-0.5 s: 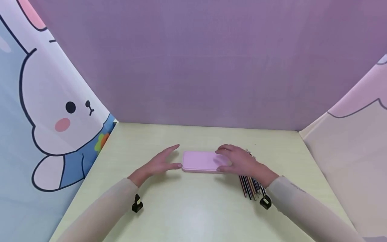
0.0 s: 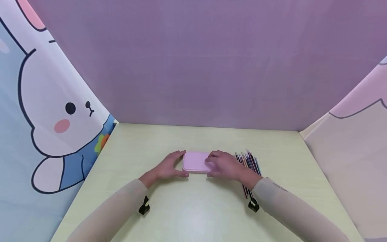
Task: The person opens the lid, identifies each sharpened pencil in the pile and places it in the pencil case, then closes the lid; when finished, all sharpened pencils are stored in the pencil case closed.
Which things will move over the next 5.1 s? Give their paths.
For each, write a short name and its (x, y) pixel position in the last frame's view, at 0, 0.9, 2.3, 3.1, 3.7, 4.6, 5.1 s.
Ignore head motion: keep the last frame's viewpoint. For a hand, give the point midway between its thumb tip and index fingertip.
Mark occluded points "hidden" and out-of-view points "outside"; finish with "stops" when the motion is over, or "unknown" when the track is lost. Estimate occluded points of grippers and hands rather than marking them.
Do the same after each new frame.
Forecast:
right hand: (206, 169) (203, 170) (205, 166) (204, 165) (204, 167) (220, 160) (222, 150)

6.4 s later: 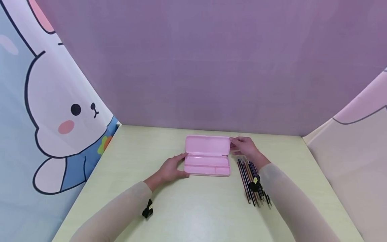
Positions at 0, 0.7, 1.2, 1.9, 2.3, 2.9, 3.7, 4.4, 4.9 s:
light blue pencil: hidden hidden hidden (263, 183) (265, 184) (267, 184) (261, 171) (222, 150) (210, 157)
right hand: (229, 140) (237, 138) (256, 156) (263, 179) (263, 181) (266, 180) (260, 169) (221, 150) (208, 157)

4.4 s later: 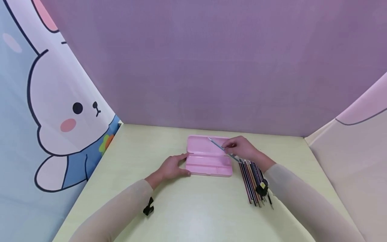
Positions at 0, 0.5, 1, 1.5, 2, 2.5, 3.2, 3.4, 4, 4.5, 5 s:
light blue pencil: (224, 150) (211, 157) (207, 164) (207, 167) hidden hidden hidden hidden hidden hidden hidden
right hand: (223, 150) (209, 157) (207, 163) (206, 166) (209, 163) (227, 155) (259, 169) (262, 174) (262, 180) stops

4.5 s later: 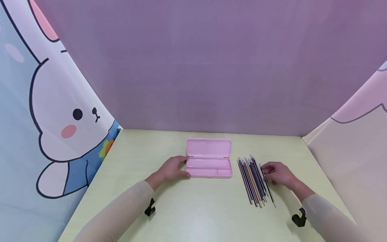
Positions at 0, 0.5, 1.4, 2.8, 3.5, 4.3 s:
black pencil with white markings: (267, 185) (269, 183) (249, 162) (206, 166) stops
right hand: (262, 174) (263, 174) (241, 155) (200, 165) (199, 165) (225, 156)

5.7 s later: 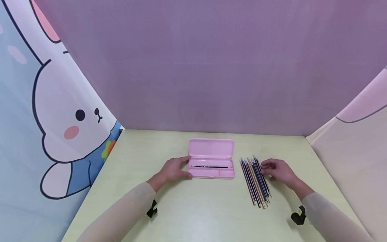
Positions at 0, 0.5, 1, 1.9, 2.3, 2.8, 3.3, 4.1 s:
dark green pencil: (262, 177) (263, 177) (264, 177) (267, 174) (259, 161) (230, 152) (212, 155) (209, 164)
right hand: (260, 169) (261, 170) (263, 170) (263, 167) (255, 157) (227, 151) (208, 154) (206, 164)

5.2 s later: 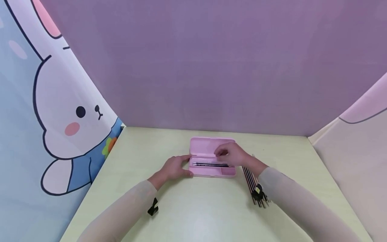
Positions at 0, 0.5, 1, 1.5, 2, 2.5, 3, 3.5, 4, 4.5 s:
red pencil: hidden hidden (262, 175) (262, 175) (264, 175) (264, 174) (266, 173) (256, 160) (228, 151) (209, 154)
right hand: (215, 157) (242, 154) (258, 161) (258, 167) (259, 168) (260, 167) (261, 165) (251, 154) (224, 150) (207, 154)

